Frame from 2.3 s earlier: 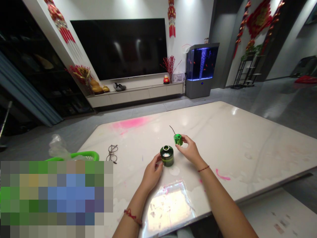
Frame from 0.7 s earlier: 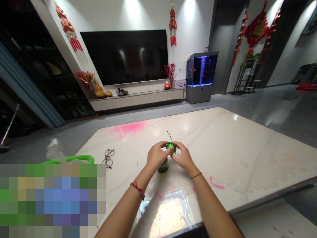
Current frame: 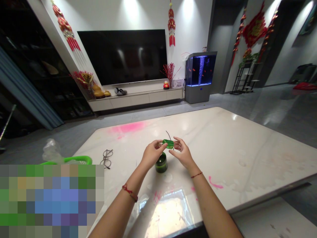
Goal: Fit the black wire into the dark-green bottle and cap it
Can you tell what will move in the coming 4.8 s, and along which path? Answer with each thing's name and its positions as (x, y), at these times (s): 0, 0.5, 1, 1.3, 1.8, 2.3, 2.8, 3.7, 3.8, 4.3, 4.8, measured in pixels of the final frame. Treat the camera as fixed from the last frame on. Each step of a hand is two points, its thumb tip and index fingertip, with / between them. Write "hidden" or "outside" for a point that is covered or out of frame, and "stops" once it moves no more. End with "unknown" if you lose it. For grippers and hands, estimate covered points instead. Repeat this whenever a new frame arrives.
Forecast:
shiny green cap: (168, 144) (170, 140) (171, 142) (171, 144) (175, 145) (174, 153) (177, 161) (178, 163) stops
left hand: (167, 144)/(165, 142) (169, 146)/(166, 137) (169, 150)/(167, 143) (169, 151)/(167, 144) (161, 164)/(149, 148) (162, 171)/(157, 160) stops
right hand: (169, 151)/(173, 138) (175, 143)/(171, 144) (175, 144)/(172, 145) (174, 146)/(173, 145) (175, 147)/(176, 142) (174, 157)/(174, 151) (178, 165)/(177, 159) (173, 150)/(173, 152) (172, 152)/(172, 155) (173, 150)/(176, 159) (181, 151)/(181, 150)

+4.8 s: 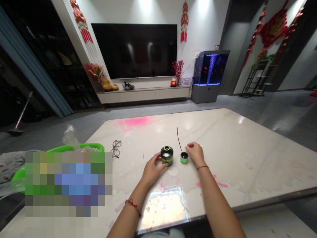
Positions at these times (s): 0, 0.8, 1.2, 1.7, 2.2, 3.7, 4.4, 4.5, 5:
thin white stick: (185, 145) (187, 144) (186, 144) (183, 145) (183, 144) (185, 142) (177, 142) stops
right hand: (187, 147)/(187, 147) (191, 149)/(191, 149) (189, 149)/(190, 149) (190, 144)/(188, 143) (187, 142)/(187, 136) (183, 143)/(184, 143) (175, 144)/(176, 143) (175, 144)/(176, 143) (173, 145)/(174, 145)

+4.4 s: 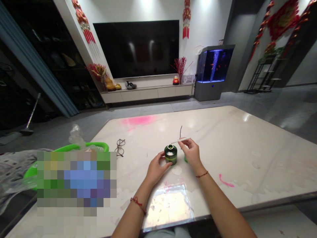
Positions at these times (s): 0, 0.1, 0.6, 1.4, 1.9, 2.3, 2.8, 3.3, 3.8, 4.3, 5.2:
black wire: (180, 133) (180, 133) (180, 133) (180, 133) (180, 133) (180, 133) (180, 133) (180, 133) (180, 137) (171, 142) (173, 136)
thin white stick: (180, 141) (180, 141) (179, 141) (178, 142) (175, 143) (173, 146) (173, 146) hidden hidden hidden hidden
right hand: (179, 142)/(180, 142) (179, 142)/(179, 142) (177, 144)/(178, 143) (177, 143)/(176, 143) (173, 146)/(172, 146) (175, 145)/(173, 144) (177, 145)/(175, 144) (181, 148)/(180, 144) (179, 152)/(181, 154) (184, 152)/(181, 153) (187, 143)/(186, 140)

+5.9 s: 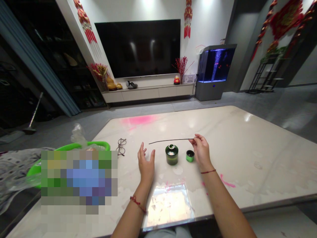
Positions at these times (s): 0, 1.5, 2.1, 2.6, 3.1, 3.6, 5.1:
black wire: (171, 139) (182, 140) (200, 133) (185, 136) (179, 139) (179, 135) (167, 144)
left hand: (153, 151)/(143, 143) (161, 153)/(161, 150) (160, 153)/(159, 150) stops
right hand: (194, 137)/(196, 136) (183, 139)/(182, 139) (195, 136)/(192, 134) (179, 142)/(176, 141) (176, 145)/(172, 145) (176, 144)/(172, 145) (167, 159)/(171, 145)

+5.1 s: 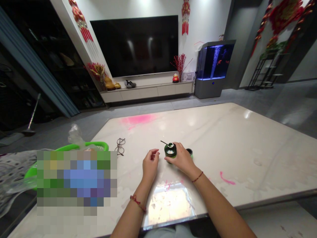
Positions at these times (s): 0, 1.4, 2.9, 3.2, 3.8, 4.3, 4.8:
dark-green glass bottle: (170, 151) (165, 149) (164, 138) (164, 136) stops
black wire: (165, 143) (165, 139) (165, 128) (166, 125) stops
left hand: (159, 153)/(159, 151) (155, 150)/(160, 150) (157, 155)/(158, 150) (157, 155)/(158, 150) (158, 158)/(159, 150) (160, 157)/(162, 152) (161, 158)/(165, 157)
right hand: (166, 158)/(170, 144) (163, 155)/(167, 144) (161, 145)/(164, 139) (162, 143)/(164, 137) (161, 141)/(164, 136) stops

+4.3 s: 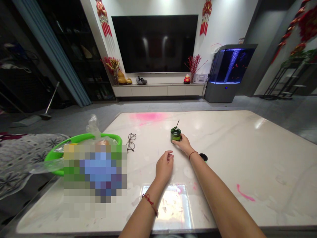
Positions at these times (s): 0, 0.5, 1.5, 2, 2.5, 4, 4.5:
black wire: (177, 124) (178, 123) (178, 120) (177, 119) (178, 119) stops
left hand: (171, 157)/(173, 152) (172, 158)/(176, 157) stops
right hand: (172, 141)/(176, 135) (172, 139)/(175, 135) (173, 136)/(177, 129) (174, 135)/(178, 128) (170, 136)/(183, 127) (174, 137)/(180, 130) (172, 136)/(179, 129)

